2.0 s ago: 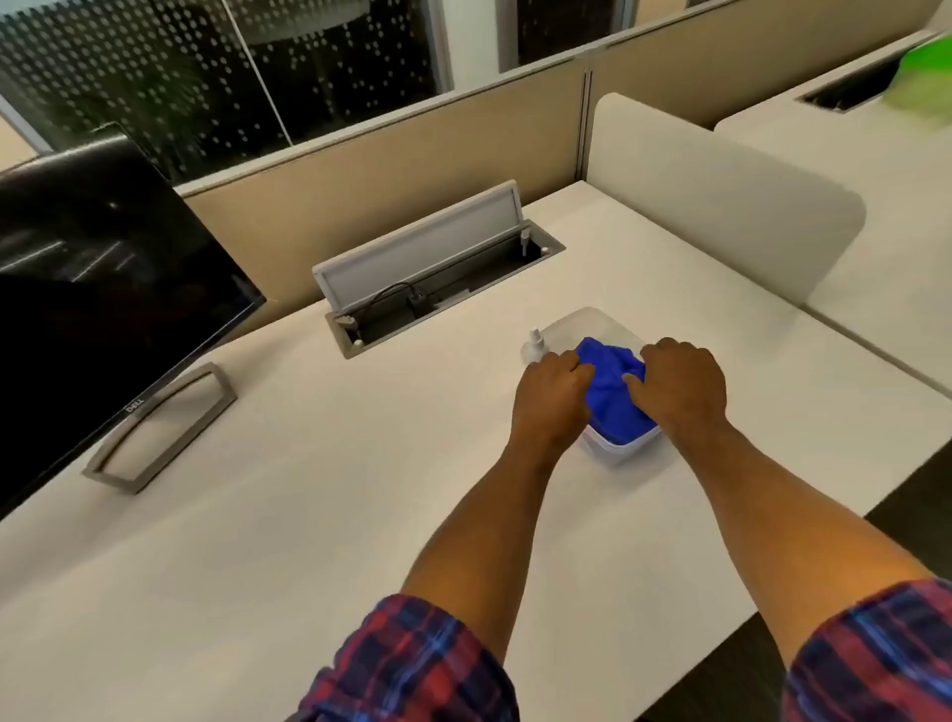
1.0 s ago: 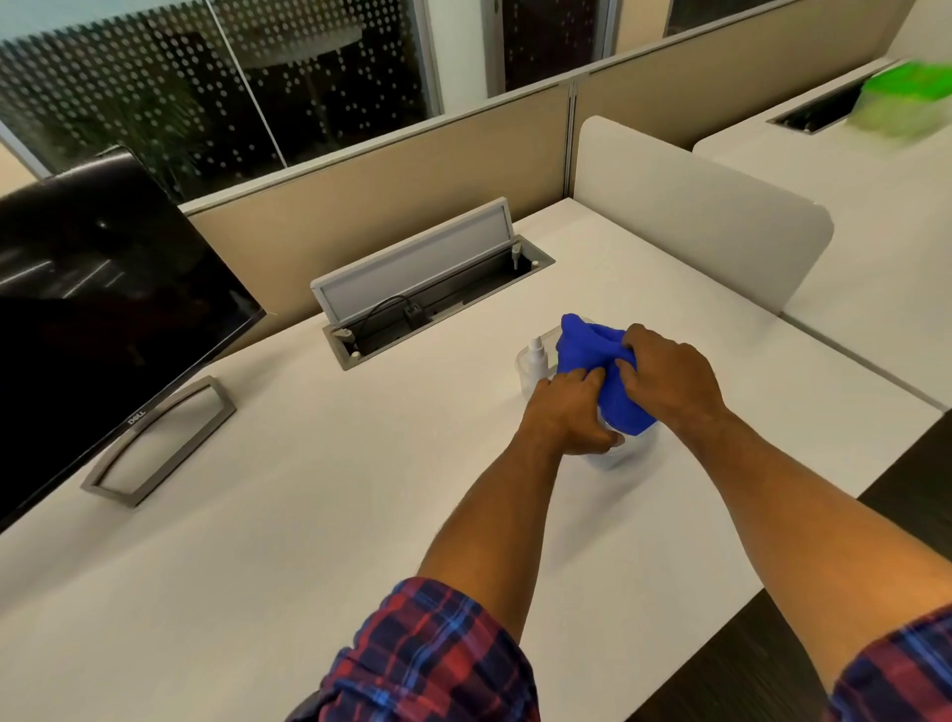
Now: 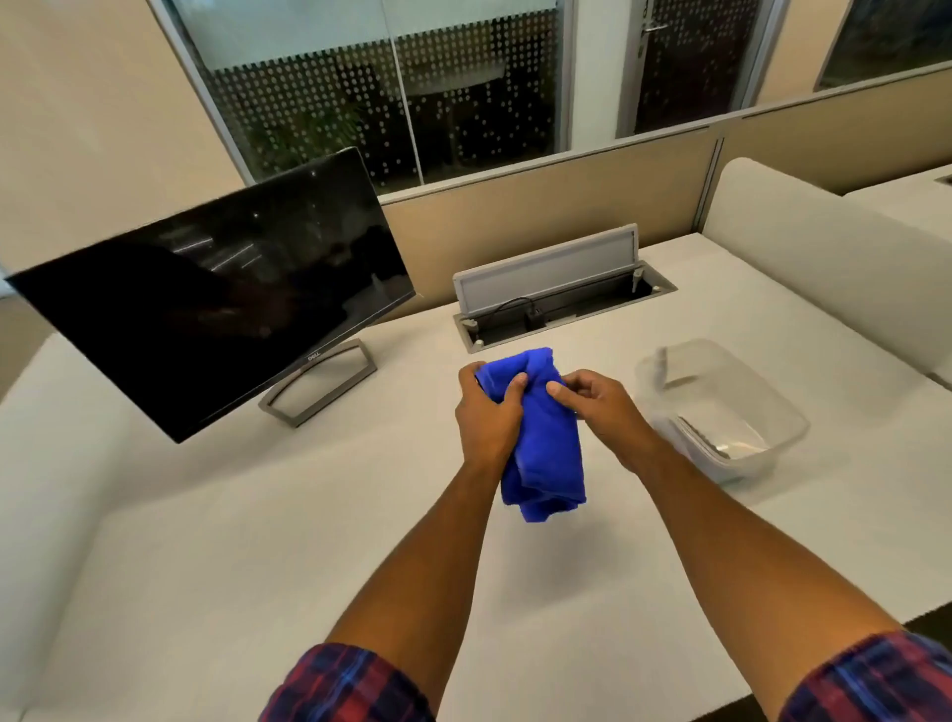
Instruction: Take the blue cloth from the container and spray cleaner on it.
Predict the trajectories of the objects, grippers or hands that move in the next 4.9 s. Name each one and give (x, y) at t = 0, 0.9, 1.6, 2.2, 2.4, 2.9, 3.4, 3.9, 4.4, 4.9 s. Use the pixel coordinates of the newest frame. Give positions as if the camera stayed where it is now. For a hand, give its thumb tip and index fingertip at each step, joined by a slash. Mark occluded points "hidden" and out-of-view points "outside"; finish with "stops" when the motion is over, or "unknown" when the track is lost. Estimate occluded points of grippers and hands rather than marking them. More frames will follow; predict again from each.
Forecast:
blue cloth: (541, 438) (527, 431) (524, 429) (493, 434) (484, 441) (481, 451) (493, 458) (497, 459) (483, 466) (483, 471)
small white spray bottle: (660, 371) (660, 371) (667, 353) (559, 410) (532, 435) (517, 415) (537, 415) (556, 415) (575, 415) (576, 436)
left hand: (518, 373)/(493, 361) (520, 417)/(506, 378) (517, 410)/(499, 375) (487, 418)/(467, 382) (479, 427)/(459, 388) (473, 431)/(446, 397) (487, 438)/(473, 404) (492, 438)/(475, 404) (474, 446)/(451, 408) (473, 453)/(451, 412)
right hand: (551, 386)/(551, 389) (593, 358)/(602, 359) (668, 344)/(677, 357) (560, 376)/(547, 373) (530, 399)/(514, 396) (495, 422)/(502, 378) (500, 422)/(489, 388) (504, 424)/(497, 395) (553, 419)/(569, 393) (545, 446)/(572, 411)

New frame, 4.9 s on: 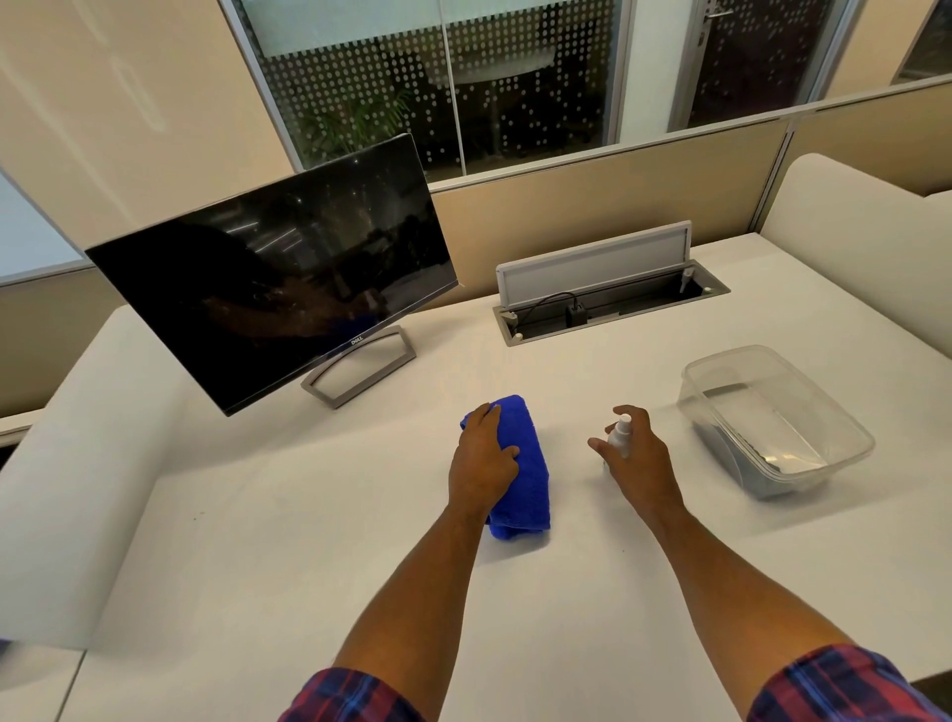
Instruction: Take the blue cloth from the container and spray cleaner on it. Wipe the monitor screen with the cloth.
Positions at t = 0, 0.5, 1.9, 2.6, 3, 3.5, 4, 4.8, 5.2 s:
blue cloth: (522, 466) (526, 460) (267, 346) (220, 271) (231, 276) (221, 289) (210, 281) (260, 260) (306, 245)
left hand: (513, 447)/(492, 404) (512, 438)/(507, 404) (247, 311)/(244, 309) (76, 252)/(114, 246) (88, 257)/(115, 260) (93, 256)/(113, 258) (95, 253)/(111, 268) (158, 236)/(170, 245) (199, 226)/(194, 204)
right hand: (587, 445)/(617, 412) (535, 391)/(531, 364) (242, 299)/(250, 282) (163, 270)/(120, 242) (179, 282)/(132, 256) (150, 312)/(148, 257) (145, 296)/(146, 262) (222, 251)/(193, 225) (259, 239)/(226, 214)

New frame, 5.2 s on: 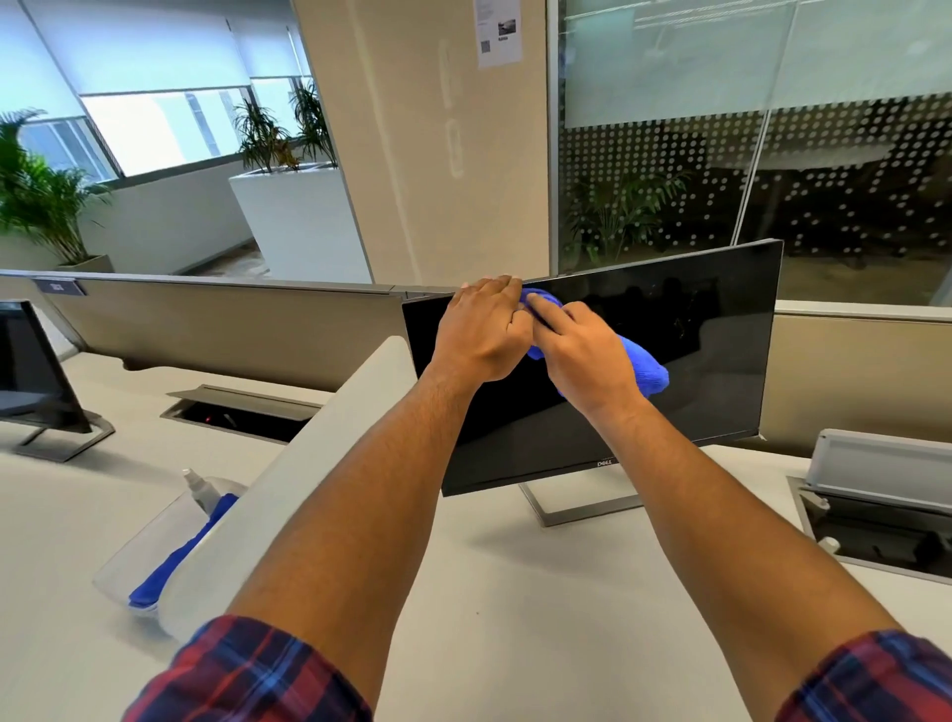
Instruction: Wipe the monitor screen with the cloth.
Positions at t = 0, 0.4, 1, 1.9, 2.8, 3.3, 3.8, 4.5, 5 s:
blue cloth: (613, 353) (625, 350) (680, 344) (721, 328) (762, 324) (733, 343) (695, 348) (636, 369) (561, 375)
left hand: (520, 311)/(514, 279) (555, 303)/(545, 290) (617, 294)/(603, 282) (624, 289)/(602, 283) (617, 294)/(607, 262) (619, 296)/(605, 263) (629, 291)/(606, 261) (580, 298)/(572, 267) (490, 311)/(489, 281)
right hand: (562, 331)/(540, 296) (587, 328)/(563, 297) (640, 314)/(624, 287) (699, 300)/(686, 274) (773, 288)/(776, 254) (738, 306)/(742, 279) (694, 313)/(700, 285) (629, 333)/(634, 305) (545, 346)/(550, 314)

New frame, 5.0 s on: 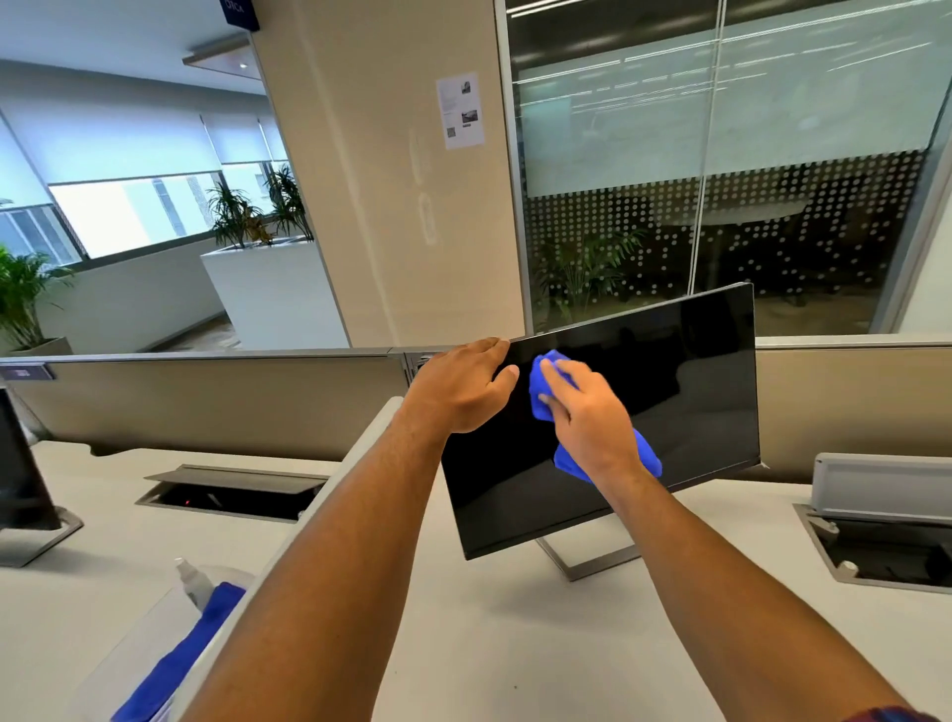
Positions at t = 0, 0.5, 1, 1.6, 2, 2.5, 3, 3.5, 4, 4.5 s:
blue cloth: (577, 421) (530, 428) (515, 443) (551, 439) (564, 433) (600, 426) (642, 414) (690, 396) (734, 385) (728, 386)
left hand: (509, 364)/(502, 336) (445, 359)/(459, 350) (436, 363)/(457, 349) (444, 371)/(455, 347) (471, 379)/(465, 342) (516, 382)/(498, 336) (569, 366)/(545, 323) (599, 353)/(573, 324) stops
right hand: (559, 394)/(561, 364) (503, 405)/(498, 371) (457, 428)/(431, 403) (514, 423)/(492, 387) (545, 415)/(524, 382) (583, 396)/(572, 365) (624, 388)/(608, 357) (675, 368)/(661, 341) (729, 349)/(721, 323) (730, 347)/(728, 322)

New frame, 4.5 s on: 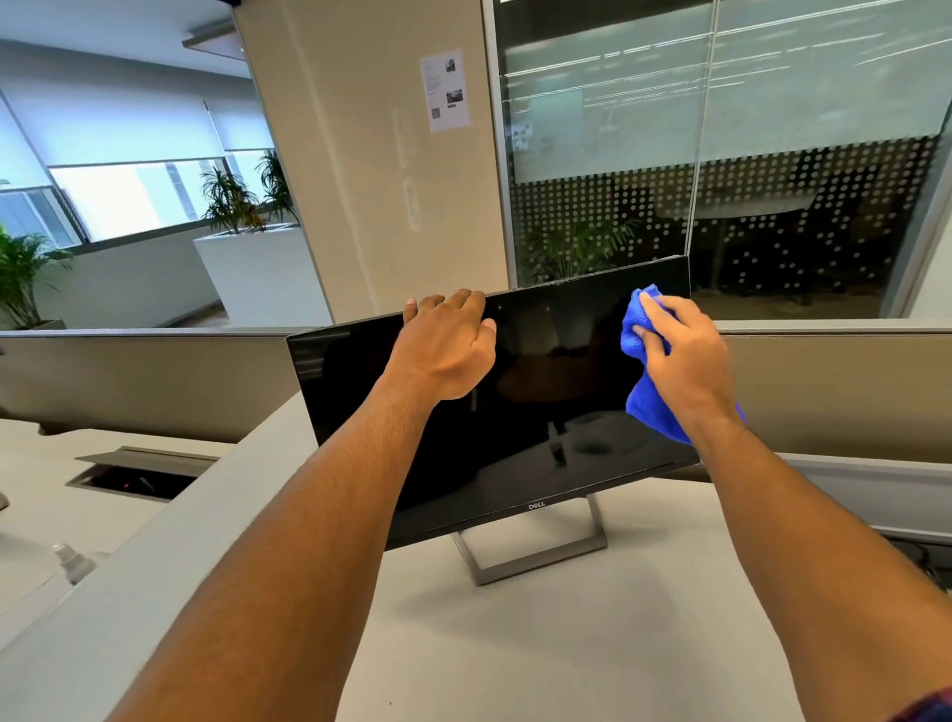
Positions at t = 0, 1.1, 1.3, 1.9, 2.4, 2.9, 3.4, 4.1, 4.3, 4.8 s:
blue cloth: (654, 372) (530, 406) (518, 414) (419, 430) (385, 454) (438, 451) (471, 436) (515, 430) (548, 436) (595, 400)
left hand: (485, 320)/(476, 297) (469, 321)/(472, 288) (431, 322)/(436, 297) (320, 334)/(342, 323) (302, 343)/(333, 324) (308, 348)/(330, 319) (324, 355)/(331, 317) (386, 349)/(381, 303) (412, 350)/(409, 299) (457, 338)/(452, 291)
right hand: (657, 328)/(656, 300) (509, 372)/(515, 339) (487, 382)/(490, 347) (388, 397)/(382, 358) (330, 424)/(313, 395) (404, 441)/(378, 398) (437, 418)/(420, 381) (501, 395)/(486, 362) (512, 418)/(477, 394) (588, 360)/(580, 330)

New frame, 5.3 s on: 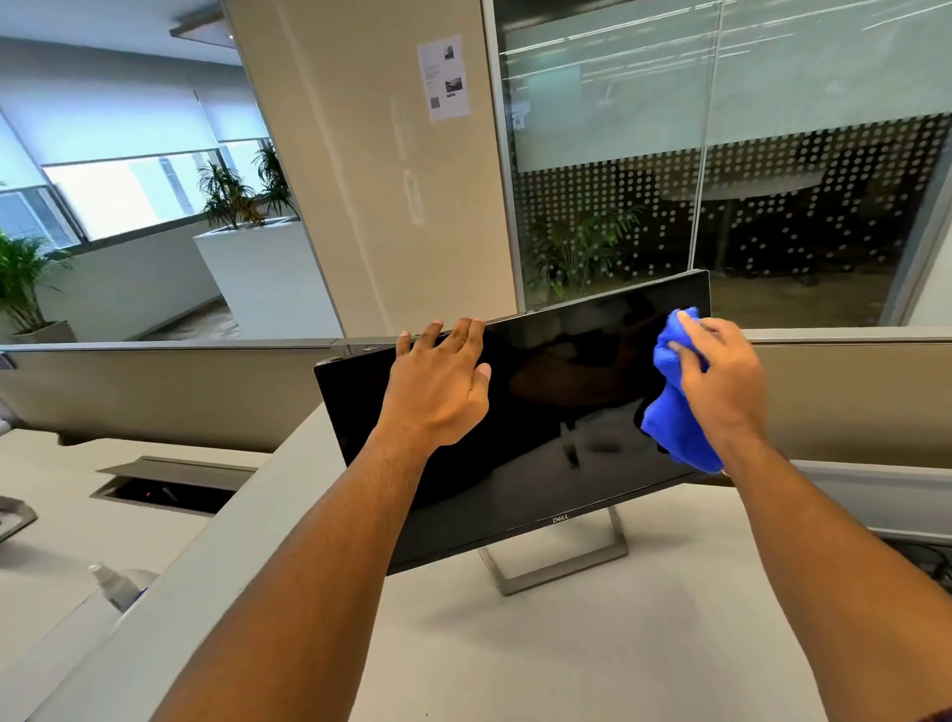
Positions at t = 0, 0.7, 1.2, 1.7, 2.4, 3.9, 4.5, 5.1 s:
blue cloth: (678, 396) (621, 446) (529, 457) (428, 479) (456, 491) (670, 408) (628, 445) (481, 477)
left hand: (483, 361)/(474, 316) (481, 360)/(475, 315) (399, 382)/(405, 334) (354, 394)/(363, 349) (357, 401)/(360, 350) (449, 363)/(444, 325) (425, 370)/(419, 318) (365, 380)/(369, 339)
right hand: (689, 346)/(689, 318) (625, 393)/(632, 374) (516, 410)/(523, 383) (389, 446)/(395, 412) (436, 460)/(443, 427) (682, 354)/(683, 331) (636, 391)/(646, 366) (459, 444)/(463, 413)

